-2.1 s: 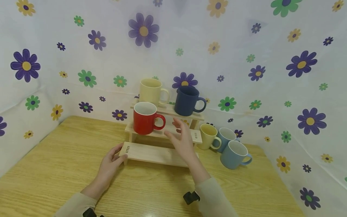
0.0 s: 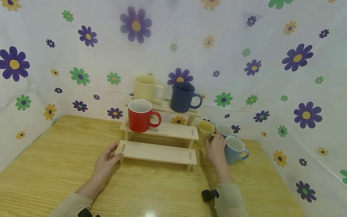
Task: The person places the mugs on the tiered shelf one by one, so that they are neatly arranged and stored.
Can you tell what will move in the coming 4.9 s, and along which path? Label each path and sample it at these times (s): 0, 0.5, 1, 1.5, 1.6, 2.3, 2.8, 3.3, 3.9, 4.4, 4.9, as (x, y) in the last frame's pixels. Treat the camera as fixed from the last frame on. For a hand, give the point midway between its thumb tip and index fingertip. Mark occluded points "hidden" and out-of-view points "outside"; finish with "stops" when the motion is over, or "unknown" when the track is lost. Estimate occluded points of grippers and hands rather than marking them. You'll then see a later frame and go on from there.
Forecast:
pale yellow mug: (204, 132) (205, 134) (206, 134) (204, 137) (203, 137) (211, 129) (207, 124) (190, 125) (181, 122) stops
right hand: (210, 133) (210, 133) (211, 132) (211, 132) (211, 131) (221, 122) (219, 119) (202, 119) (193, 116) (192, 115) (196, 123)

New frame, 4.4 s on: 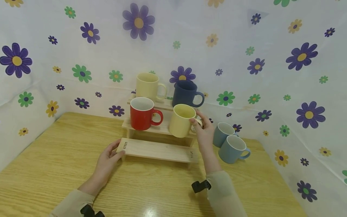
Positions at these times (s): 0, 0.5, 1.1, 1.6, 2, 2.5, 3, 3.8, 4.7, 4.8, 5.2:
light blue mug: (233, 149) (233, 149) (233, 149) (233, 149) (233, 149) (234, 149) (232, 151) (228, 150) (228, 139) (225, 140) (196, 141)
right hand: (194, 114) (198, 122) (210, 134) (229, 138) (236, 141) (240, 143) (239, 145) (236, 142) (240, 131) (238, 130) (210, 131)

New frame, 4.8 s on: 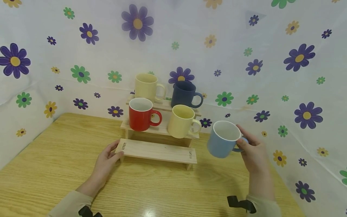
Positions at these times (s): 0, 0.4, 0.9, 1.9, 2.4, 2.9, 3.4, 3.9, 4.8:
light blue mug: (223, 139) (195, 141) (158, 142) (136, 143) stops
right hand: (236, 130) (209, 132) (170, 133) (148, 134) (149, 134) (149, 136) (154, 143) (173, 144) (227, 126)

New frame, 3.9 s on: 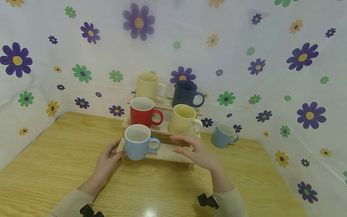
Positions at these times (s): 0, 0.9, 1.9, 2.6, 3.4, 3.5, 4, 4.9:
right hand: (174, 144) (228, 126) (239, 135) (237, 133) (233, 134) (232, 135) (232, 136) (233, 128)

